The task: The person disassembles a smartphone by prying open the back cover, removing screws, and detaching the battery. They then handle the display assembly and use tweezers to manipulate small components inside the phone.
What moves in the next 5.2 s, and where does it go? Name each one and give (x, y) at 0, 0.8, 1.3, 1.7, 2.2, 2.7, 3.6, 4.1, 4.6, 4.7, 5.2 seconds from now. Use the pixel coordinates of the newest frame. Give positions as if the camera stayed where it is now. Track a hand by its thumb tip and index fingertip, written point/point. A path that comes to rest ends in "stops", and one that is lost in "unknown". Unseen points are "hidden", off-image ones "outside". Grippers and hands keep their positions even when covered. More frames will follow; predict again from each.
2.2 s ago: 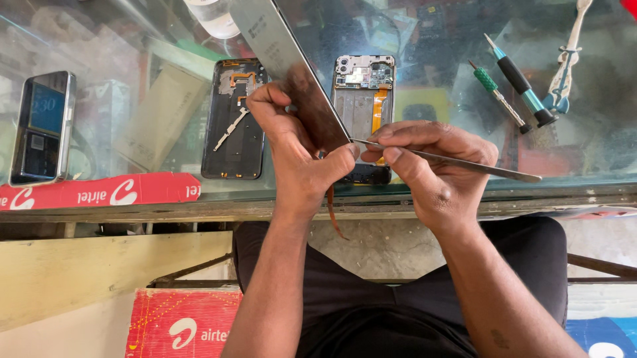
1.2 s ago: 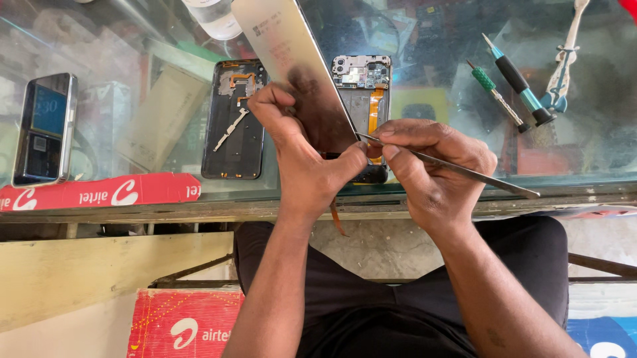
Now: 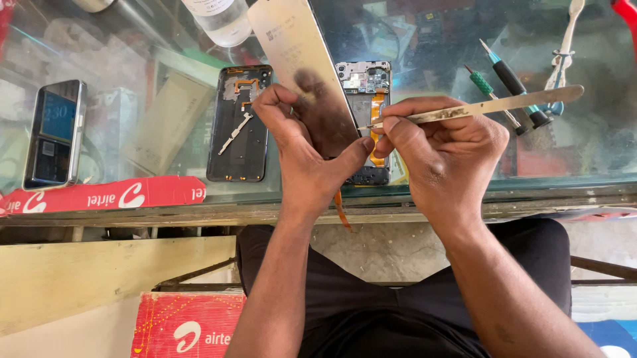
phone display panel with orange flex cable: (309, 76) (312, 75) (312, 73) (311, 73) (312, 78) (313, 80) (312, 77) (283, 92) (279, 101) (281, 101) (311, 89)
flat metal scalpel tool: (474, 108) (470, 120) (468, 80) (467, 79) (467, 94) (466, 80) (463, 75) (496, 133) (475, 116) (475, 116) (506, 170)
left hand: (366, 140)/(297, 101) (365, 142)/(296, 106) (369, 137)/(300, 105) (368, 139)/(301, 104) (363, 136)/(299, 96) (360, 139)/(297, 98) (357, 141)/(297, 100) (290, 169)/(296, 105) (262, 175)/(310, 111) (267, 172)/(311, 112) (337, 157)/(298, 102)
right hand: (394, 115)/(390, 108) (390, 118)/(386, 112) (386, 95)/(377, 91) (383, 95)/(375, 91) (377, 102)/(373, 95) (383, 98)/(375, 98) (382, 96)/(373, 91) (428, 114)/(418, 111) (410, 111)/(402, 108) (409, 112)/(401, 105) (415, 138)/(414, 127)

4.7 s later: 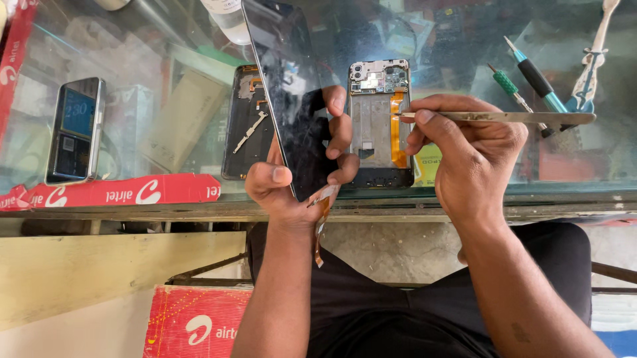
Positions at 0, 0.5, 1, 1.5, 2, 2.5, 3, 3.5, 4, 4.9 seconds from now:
phone display panel with orange flex cable: (297, 99) (326, 88) (333, 86) (335, 85) (333, 85) (337, 84) (340, 84) (345, 86) (348, 87) (353, 86)
flat metal scalpel tool: (497, 116) (530, 174) (477, 161) (470, 159) (463, 165) (475, 141) (478, 116) (491, 154) (459, 145) (493, 97)
left hand: (281, 172)/(326, 111) (351, 157)/(312, 101) (361, 157)/(315, 98) (367, 157)/(318, 101) (367, 154)/(318, 99) (377, 157)/(323, 100) (378, 158)/(324, 102) (380, 156)/(325, 102) (381, 160)/(327, 101) (383, 162)/(329, 104)
right hand: (427, 112)/(419, 104) (433, 139)/(433, 128) (394, 127)/(398, 117) (392, 124)/(399, 118) (388, 118)/(393, 110) (388, 108)/(390, 104) (399, 101)/(395, 102) (433, 91)/(419, 68) (382, 108)/(386, 82) (432, 53)/(431, 46)

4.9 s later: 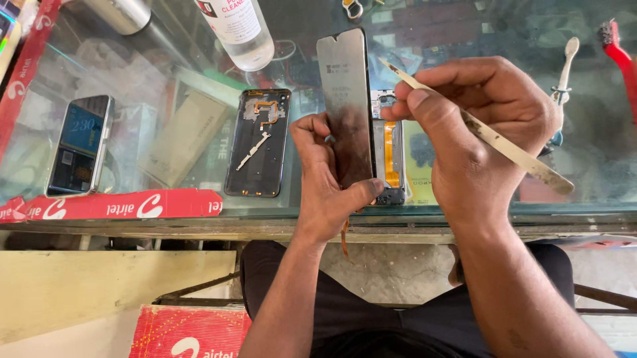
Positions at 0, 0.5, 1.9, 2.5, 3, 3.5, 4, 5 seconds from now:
phone display panel with orange flex cable: (350, 111) (352, 114) (367, 122) (396, 135) (400, 135) (406, 139) (416, 139) (363, 112)
flat metal scalpel tool: (476, 125) (463, 125) (503, 102) (552, 61) (560, 46) (549, 40) outside (447, 174)
left hand: (377, 182)/(327, 127) (379, 184)/(330, 128) (390, 187)/(343, 131) (401, 192)/(357, 148) (402, 194)/(360, 147) (403, 196)/(363, 150) (407, 199)/(372, 150) (406, 170)/(325, 106)
right hand: (422, 86)/(421, 80) (411, 83)/(412, 83) (430, 73)/(423, 65) (470, 47)/(469, 36) (468, 42)/(463, 36) (452, 40)/(450, 38) (451, 30)/(446, 35) (405, 151)/(405, 131)

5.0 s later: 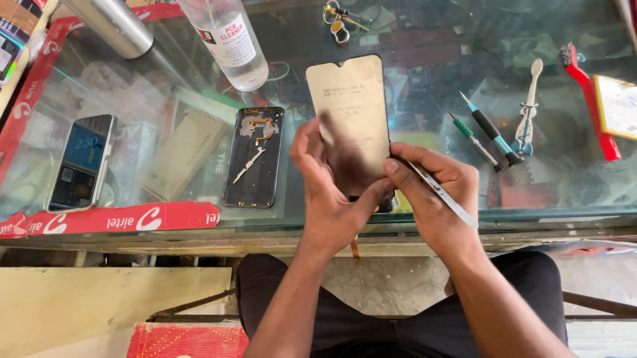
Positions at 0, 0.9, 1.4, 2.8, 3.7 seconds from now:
phone display panel with orange flex cable: (352, 127) (355, 141) (335, 138) (331, 131) (331, 134)
flat metal scalpel tool: (433, 184) (432, 161) (485, 206) (469, 233) (464, 234)
left hand: (393, 181)/(316, 122) (335, 148)/(335, 100) (319, 142)/(289, 104) (332, 143)/(263, 103) (348, 154)/(271, 107)
right hand: (393, 163)/(392, 144) (405, 143)/(393, 128) (460, 175)/(453, 165) (425, 199)/(435, 196) (418, 196)/(425, 195)

